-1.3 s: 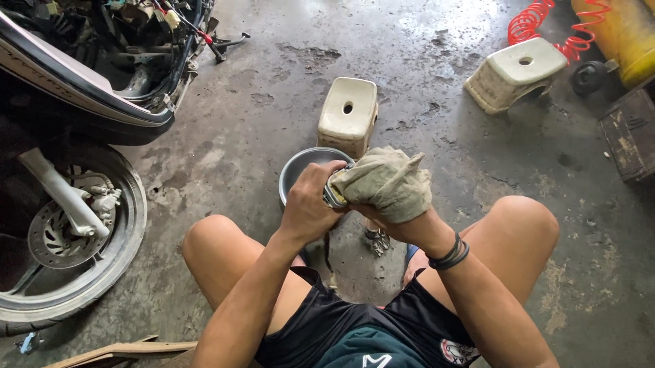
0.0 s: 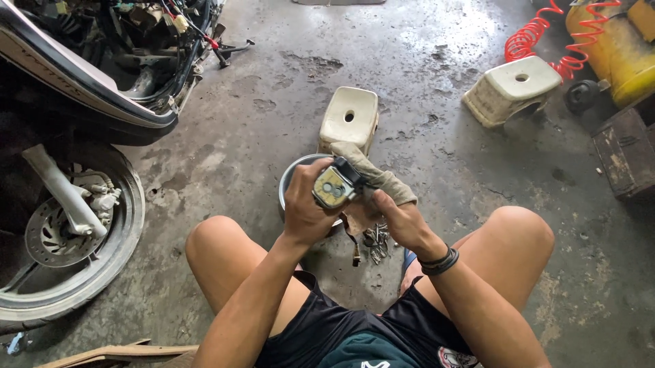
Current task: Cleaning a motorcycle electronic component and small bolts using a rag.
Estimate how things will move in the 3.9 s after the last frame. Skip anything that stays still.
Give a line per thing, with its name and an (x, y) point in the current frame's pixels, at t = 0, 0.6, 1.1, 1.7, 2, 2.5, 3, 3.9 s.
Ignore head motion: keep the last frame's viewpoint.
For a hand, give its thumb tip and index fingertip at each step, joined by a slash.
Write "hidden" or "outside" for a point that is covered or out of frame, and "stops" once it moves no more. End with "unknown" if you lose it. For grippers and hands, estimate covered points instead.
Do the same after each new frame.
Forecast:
yellow-faced electronic component with cable: (335, 187) (332, 191) (333, 181) (337, 179) (338, 172) (329, 172) (333, 175) (307, 161)
dirty gray-green rag: (379, 179) (396, 158) (377, 177) (389, 173) (390, 171) (387, 183) (392, 180) (381, 181)
left hand: (355, 195)/(328, 159) (361, 201)/(325, 163) (355, 190)/(322, 155) (356, 189)/(326, 152) (360, 186)/(327, 148) (357, 186)/(318, 150) (347, 189)/(324, 153) (335, 172)/(299, 143)
right hand: (375, 187)/(356, 168) (431, 155)/(388, 145) (362, 186)/(350, 169) (367, 176)/(356, 158) (368, 176)/(368, 154) (346, 189)/(340, 168) (357, 184)/(349, 172) (355, 194)/(350, 175)

